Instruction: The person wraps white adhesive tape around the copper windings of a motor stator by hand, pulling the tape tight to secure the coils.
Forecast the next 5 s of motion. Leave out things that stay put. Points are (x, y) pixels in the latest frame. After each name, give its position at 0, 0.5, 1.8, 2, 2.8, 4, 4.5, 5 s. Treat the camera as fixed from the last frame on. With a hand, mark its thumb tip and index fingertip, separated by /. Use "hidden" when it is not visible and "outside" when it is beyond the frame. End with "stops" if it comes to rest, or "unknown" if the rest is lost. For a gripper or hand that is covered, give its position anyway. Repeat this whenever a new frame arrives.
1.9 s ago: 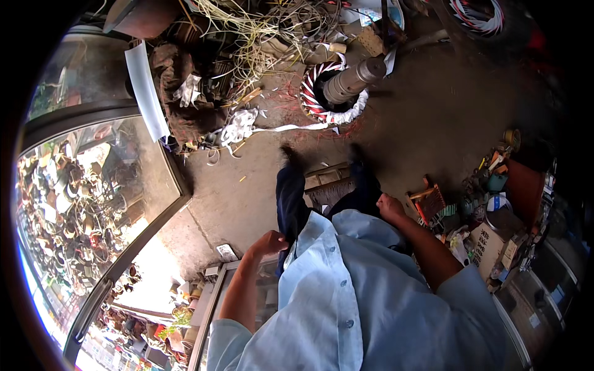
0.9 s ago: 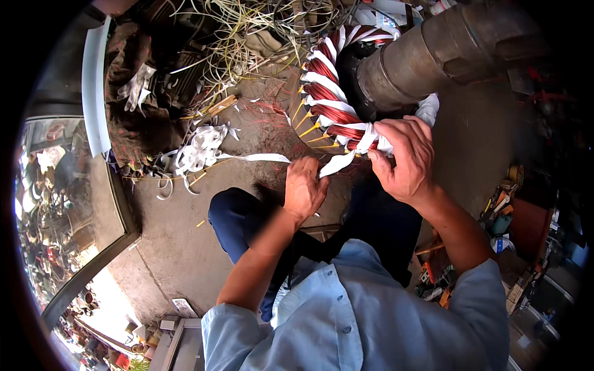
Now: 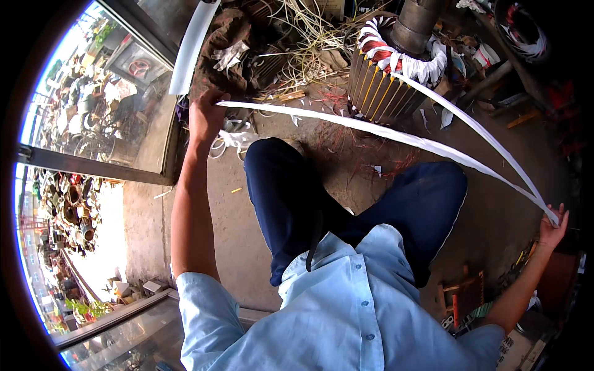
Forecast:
long white tape strip: (381, 132) (440, 190) (351, 145) (386, 167) (356, 160) (324, 159) (405, 165) (405, 181)
left hand: (227, 98)/(223, 95) (425, 205)/(425, 196) (240, 121)/(239, 117) (333, 147)/(331, 141) (212, 111)/(213, 107) (218, 109)/(218, 105) (389, 158)/(382, 156) (361, 139)/(360, 150)
right hand: (559, 211)/(554, 204) (415, 212)/(413, 193) (531, 204)/(537, 202) (476, 165)/(491, 147) (535, 229)/(541, 222) (511, 188)/(519, 174) (428, 153)/(415, 157) (430, 173)/(441, 144)

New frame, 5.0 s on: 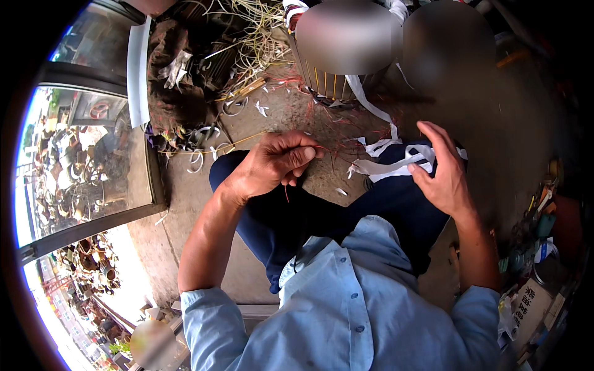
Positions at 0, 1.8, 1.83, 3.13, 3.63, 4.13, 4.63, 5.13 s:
long white tape strip: (390, 167) (345, 76) (344, 75) (346, 94) (339, 91) (244, 121) (249, 126) (277, 68)
thin copper threading wire: (323, 148) outside outside hidden (284, 76) (151, 251) hidden hidden
left hand: (315, 149)/(320, 157) (298, 126)/(296, 118) (298, 126)/(296, 119) (307, 70)/(300, 50) (271, 54)/(282, 68) (148, 260)/(154, 262) (175, 197)/(174, 217) (270, 83)/(273, 103)
right hand: (416, 162)/(424, 124) (388, 7)/outside (385, 7)/outside (332, 12)/(337, 12) outside (415, 6)/outside (371, 83)/(350, 59) (441, 130)/(420, 69)

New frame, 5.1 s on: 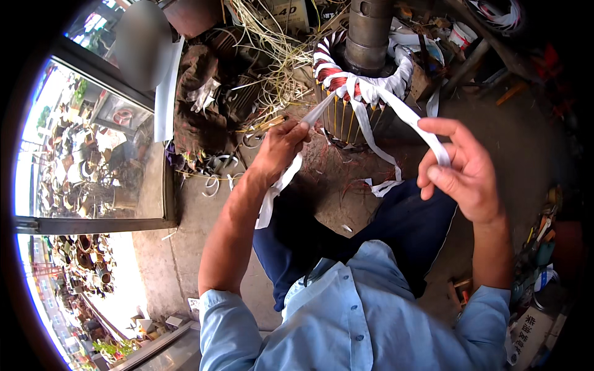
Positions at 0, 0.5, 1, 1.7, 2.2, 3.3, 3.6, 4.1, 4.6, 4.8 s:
long white tape strip: (314, 116) (263, 182) (367, 126) (261, 156) (310, 128) (289, 152) (278, 139) (241, 155) (276, 163) (260, 146)
left hand: (302, 126)/(302, 142) (159, 323)/(164, 329) (301, 117)/(307, 121) (154, 299)/(159, 302) (263, 130)/(277, 132) (191, 186)/(204, 189) (327, 113)/(330, 126) (163, 224)/(164, 233) (205, 167)/(215, 169) (309, 115)/(314, 123)
right hand: (428, 168)/(416, 126) (384, 56)/(357, 40) (366, 179)/(353, 147) (395, 83)/(378, 64) (349, 198)/(338, 166) (368, 160)/(358, 130) (372, 217)/(364, 177) (418, 109)/(403, 78) (376, 167)/(359, 119) (377, 229)/(364, 161)

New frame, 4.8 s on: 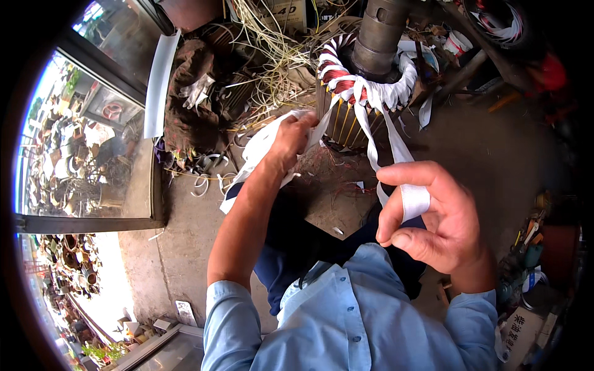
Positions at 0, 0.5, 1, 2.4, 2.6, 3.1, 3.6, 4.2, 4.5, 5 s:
long white tape strip: (265, 146) (250, 162) (254, 157) (259, 156) (257, 159) (248, 176) (242, 210) (362, 241) (356, 227) (336, 234)
left hand: (311, 116)/(315, 125) (218, 175)/(217, 183) (172, 233)/(175, 237) (182, 230)/(185, 234) (174, 241)/(177, 245) (173, 268)/(175, 272) (170, 293)/(172, 299) (212, 250)/(208, 239) (199, 226)/(191, 207) (191, 201)/(198, 185)
right hand: (396, 234)/(385, 167) (406, 78)/(377, 35) (355, 55)/(351, 40) (365, 67)/(353, 49) (362, 70)/(351, 55) (364, 81)/(360, 71) (288, 160)/(295, 160) (530, 213)/(524, 209) (467, 256)/(465, 258) (385, 205)/(389, 187)

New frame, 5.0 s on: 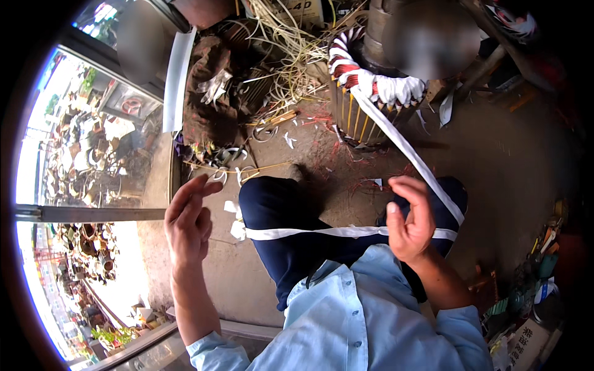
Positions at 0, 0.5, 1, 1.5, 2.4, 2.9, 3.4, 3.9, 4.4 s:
long white tape strip: (343, 232) (313, 228) (340, 217) (363, 204) (403, 123) (400, 117) (403, 115) (401, 118) (369, 128)
thin copper threading wire: hidden (333, 176) (345, 194) (369, 167) hidden hidden hidden hidden hidden
left hand: (200, 193)/(208, 177) (280, 175)/(291, 167) (331, 198)/(335, 187) (338, 173)/(339, 165) (378, 102)/(380, 107) (381, 111)/(383, 115) (380, 110)/(381, 117) (383, 115)/(383, 120) (346, 110)/(344, 99)
right hand: (396, 204)/(400, 186) (341, 203)/(338, 198) (359, 202)/(367, 199) (409, 171)/(423, 168) (419, 68)/(426, 69) (405, 59)/(411, 59) (414, 46)/(420, 52) (405, 50)/(415, 56) (373, 66)/(380, 67)

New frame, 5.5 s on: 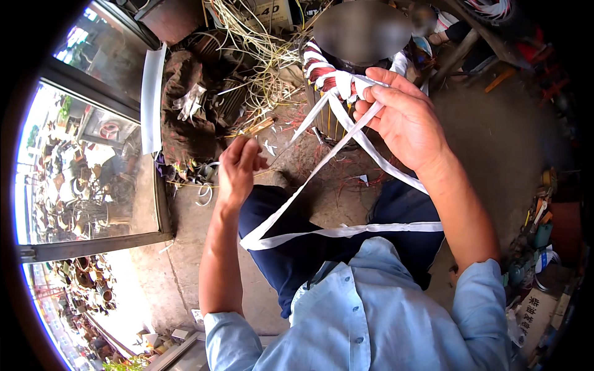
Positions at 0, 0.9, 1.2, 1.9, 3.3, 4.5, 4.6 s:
long white tape strip: (320, 165) (354, 209) (362, 282) (262, 155) (253, 158) stops
left hand: (249, 142)/(254, 154) (223, 144)/(224, 144) (318, 101)/(320, 113) (147, 319)/(151, 320) (154, 308)/(157, 311) (162, 290)/(166, 293) (162, 299)/(166, 302)
right hand: (379, 87)/(367, 74) (340, 340)/(316, 332) (468, 327)/(455, 313) (367, 202)/(323, 178) (378, 257)/(349, 238) (367, 242)/(344, 227) (365, 241)/(342, 228)

